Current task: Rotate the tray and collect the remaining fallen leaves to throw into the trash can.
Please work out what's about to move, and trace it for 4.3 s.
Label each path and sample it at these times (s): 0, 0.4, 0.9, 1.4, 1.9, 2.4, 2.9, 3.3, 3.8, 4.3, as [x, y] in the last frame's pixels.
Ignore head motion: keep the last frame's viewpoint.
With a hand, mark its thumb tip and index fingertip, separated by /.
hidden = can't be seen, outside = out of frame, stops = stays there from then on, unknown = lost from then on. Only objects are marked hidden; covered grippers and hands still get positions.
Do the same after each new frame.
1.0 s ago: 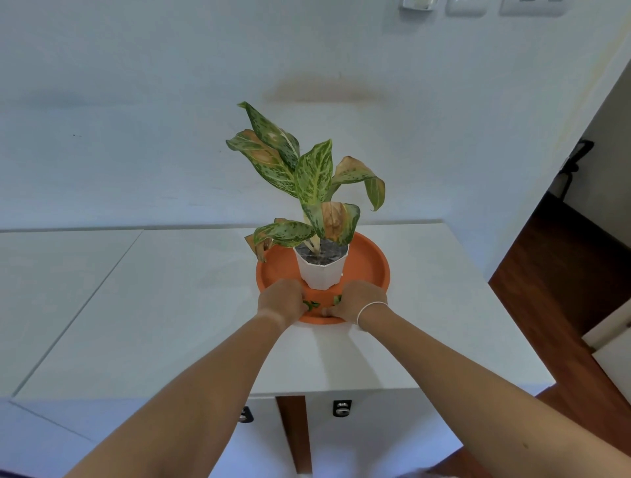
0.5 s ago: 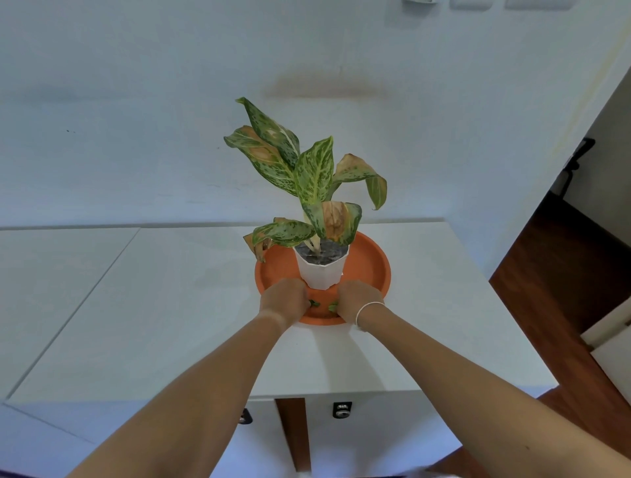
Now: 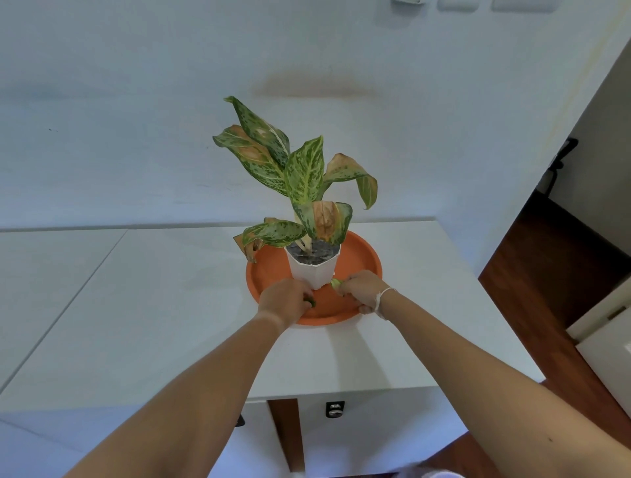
bunch of green leaf scraps: [310, 301] [310, 301] [300, 305] [288, 309] [274, 313] [282, 320] [385, 317] [548, 361] [595, 468] outside
bunch of green leaf scraps: [336, 285] [344, 282] [367, 293] [369, 305] [366, 318] [376, 334] [475, 343] outside outside outside
left hand: [306, 301]/[313, 298] [308, 297]/[310, 301] [290, 281]/[292, 291] [281, 305]/[276, 309] [278, 315]/[278, 314] [287, 319]/[287, 318] [388, 311]/[392, 315] [545, 358]/[558, 361] [589, 459]/[610, 465] outside
right hand: [338, 292]/[352, 290] [342, 286]/[357, 288] [360, 289]/[366, 294] [359, 293]/[372, 304] [359, 313]/[351, 306] [370, 327]/[368, 324] [467, 320]/[473, 336] outside outside outside

